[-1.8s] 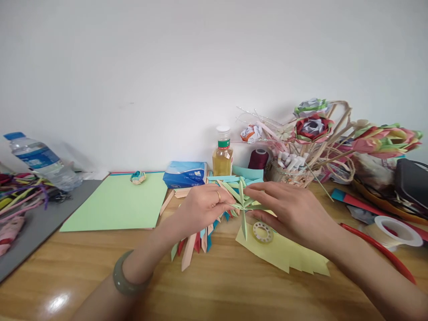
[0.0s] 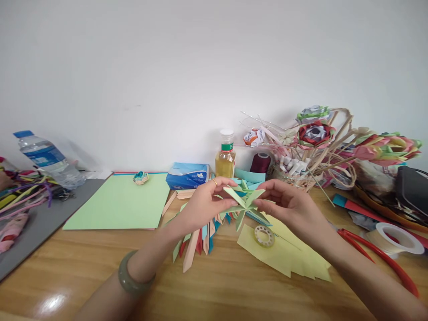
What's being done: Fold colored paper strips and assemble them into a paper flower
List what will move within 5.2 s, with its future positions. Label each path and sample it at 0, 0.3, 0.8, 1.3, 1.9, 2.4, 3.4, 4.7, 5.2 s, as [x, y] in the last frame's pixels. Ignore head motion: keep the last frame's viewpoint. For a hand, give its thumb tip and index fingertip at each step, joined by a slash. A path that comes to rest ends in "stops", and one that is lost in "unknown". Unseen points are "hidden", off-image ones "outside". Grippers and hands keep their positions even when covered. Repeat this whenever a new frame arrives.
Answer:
green folded paper flower: [245, 207] [242, 203] [243, 218] [241, 216] [243, 214] [244, 211] [249, 207] [248, 227] [251, 230]
left hand: [236, 201]/[240, 190] [240, 197]/[246, 191] [246, 209]/[248, 202] [246, 204]/[236, 195] [246, 207]/[246, 194] [247, 208]/[248, 197] [243, 207]/[244, 206] [251, 221]/[245, 214] [250, 223]/[249, 216]
right hand: [253, 201]/[254, 198] [253, 196]/[254, 195] [248, 203]/[245, 199] [244, 205]/[238, 210] [247, 204]/[236, 201] [248, 206]/[239, 205] [257, 211]/[256, 214] [248, 214]/[255, 215] [249, 226]/[255, 217]

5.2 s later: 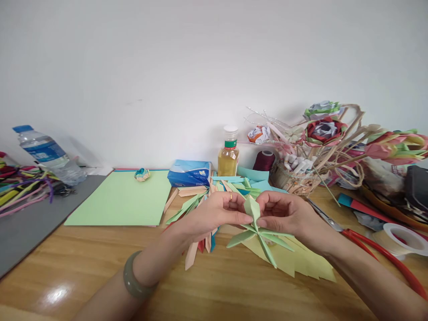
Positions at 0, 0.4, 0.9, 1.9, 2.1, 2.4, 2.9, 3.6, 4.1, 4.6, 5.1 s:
green folded paper flower: [257, 230] [258, 230] [260, 231] [254, 224] [255, 224] [252, 224] [251, 220] [252, 203] [252, 209] [253, 211] [257, 202]
left hand: [255, 222]/[254, 215] [257, 211]/[255, 213] [261, 227]/[256, 219] [255, 217]/[251, 213] [253, 217]/[248, 209] [251, 217]/[245, 210] [246, 198]/[246, 196] [245, 197]/[243, 196] [246, 196]/[242, 196] [247, 198]/[245, 197] [253, 210]/[255, 197]
right hand: [254, 225]/[260, 216] [257, 227]/[261, 222] [257, 227]/[262, 224] [253, 216]/[259, 216] [253, 214]/[259, 212] [251, 214]/[257, 211] [260, 213]/[260, 219] [256, 201]/[263, 215] [259, 205]/[266, 218] [262, 202]/[268, 218] [267, 210]/[268, 219]

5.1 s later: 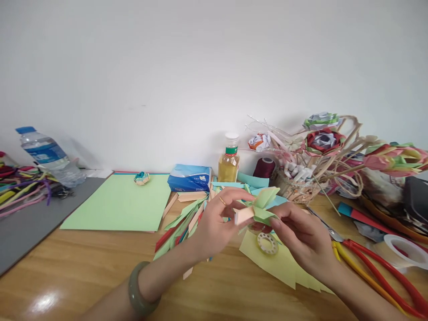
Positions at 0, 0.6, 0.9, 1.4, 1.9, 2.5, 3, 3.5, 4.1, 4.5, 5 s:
green folded paper flower: [258, 210] [255, 213] [256, 216] [251, 212] [244, 203] [257, 228] [252, 219] [253, 214] [249, 214] stops
left hand: [254, 219]/[256, 206] [252, 212]/[253, 213] [253, 210]/[249, 212] [247, 207]/[246, 210] [240, 197]/[238, 199] [249, 206]/[245, 205] [253, 216]/[245, 211] [255, 218]/[250, 210] [247, 216]/[248, 209] [247, 215]/[251, 209] [246, 215]/[247, 209]
right hand: [268, 220]/[269, 228] [255, 220]/[257, 225] [258, 222]/[264, 233] [262, 217]/[264, 232] [278, 197]/[268, 206] [257, 211]/[258, 201] [259, 211]/[256, 209] [260, 214]/[254, 207] [263, 218]/[252, 211] [261, 217]/[258, 218] [254, 219]/[253, 213]

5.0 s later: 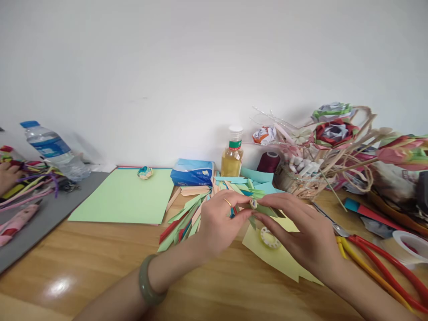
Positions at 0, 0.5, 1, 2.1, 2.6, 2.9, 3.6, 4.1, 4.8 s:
green folded paper flower: [254, 207] [254, 205] [253, 206] [254, 228] [256, 232] [256, 234] [254, 226] [252, 222] [255, 220]
left hand: [250, 208]/[252, 202] [251, 209]/[249, 200] [250, 208]/[247, 205] [263, 224]/[248, 216] [261, 229]/[252, 215] [263, 230]/[254, 219] [258, 220]/[252, 214] [254, 214]/[249, 211] [254, 202]/[255, 200]
right hand: [259, 213]/[258, 206] [258, 212]/[254, 201] [260, 210]/[254, 202] [260, 217]/[260, 220] [259, 219]/[260, 221] [259, 226]/[258, 226] [255, 218]/[257, 219] [257, 212]/[256, 214] [267, 213]/[258, 217]

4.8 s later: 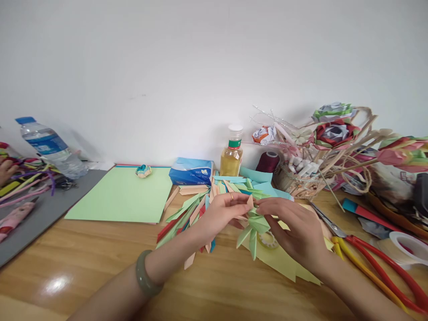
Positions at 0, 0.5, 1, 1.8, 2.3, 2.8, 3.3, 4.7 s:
green folded paper flower: [253, 220] [249, 200] [248, 207] [252, 205] [253, 204] [251, 202] [253, 204] [250, 211]
left hand: [252, 202]/[254, 200] [239, 199]/[243, 197] [238, 213]/[249, 222] [241, 214]/[244, 217] [243, 213]/[242, 215] [243, 211]/[241, 213] [250, 220]/[257, 222] [248, 200]/[244, 197]
right hand: [266, 213]/[256, 217] [255, 205]/[258, 220] [251, 212]/[255, 211] [257, 207]/[261, 216] [261, 206]/[265, 216] [262, 205]/[266, 215] [262, 211]/[264, 210] [269, 216]/[254, 212]

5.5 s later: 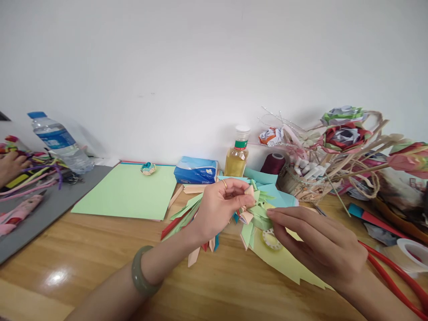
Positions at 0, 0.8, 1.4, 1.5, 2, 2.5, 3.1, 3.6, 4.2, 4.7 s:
green folded paper flower: [257, 210] [261, 215] [268, 222] [270, 223] [273, 228] [266, 222] [265, 213] [265, 214] [270, 219] [268, 224]
left hand: [255, 197]/[251, 194] [248, 207]/[239, 204] [249, 211]/[263, 211] [250, 213]/[265, 211] [258, 220]/[269, 226] [267, 219]/[261, 209] [263, 213]/[265, 208] [264, 214]/[265, 212] [270, 221]/[268, 217] [272, 226]/[267, 223]
right hand: [275, 221]/[264, 222] [294, 199]/[289, 184] [275, 209]/[273, 218] [274, 207]/[272, 217] [275, 212]/[272, 218] [269, 211]/[268, 221] [280, 215]/[266, 205] [285, 218]/[268, 212] [280, 220]/[279, 229] [276, 225]/[272, 230]

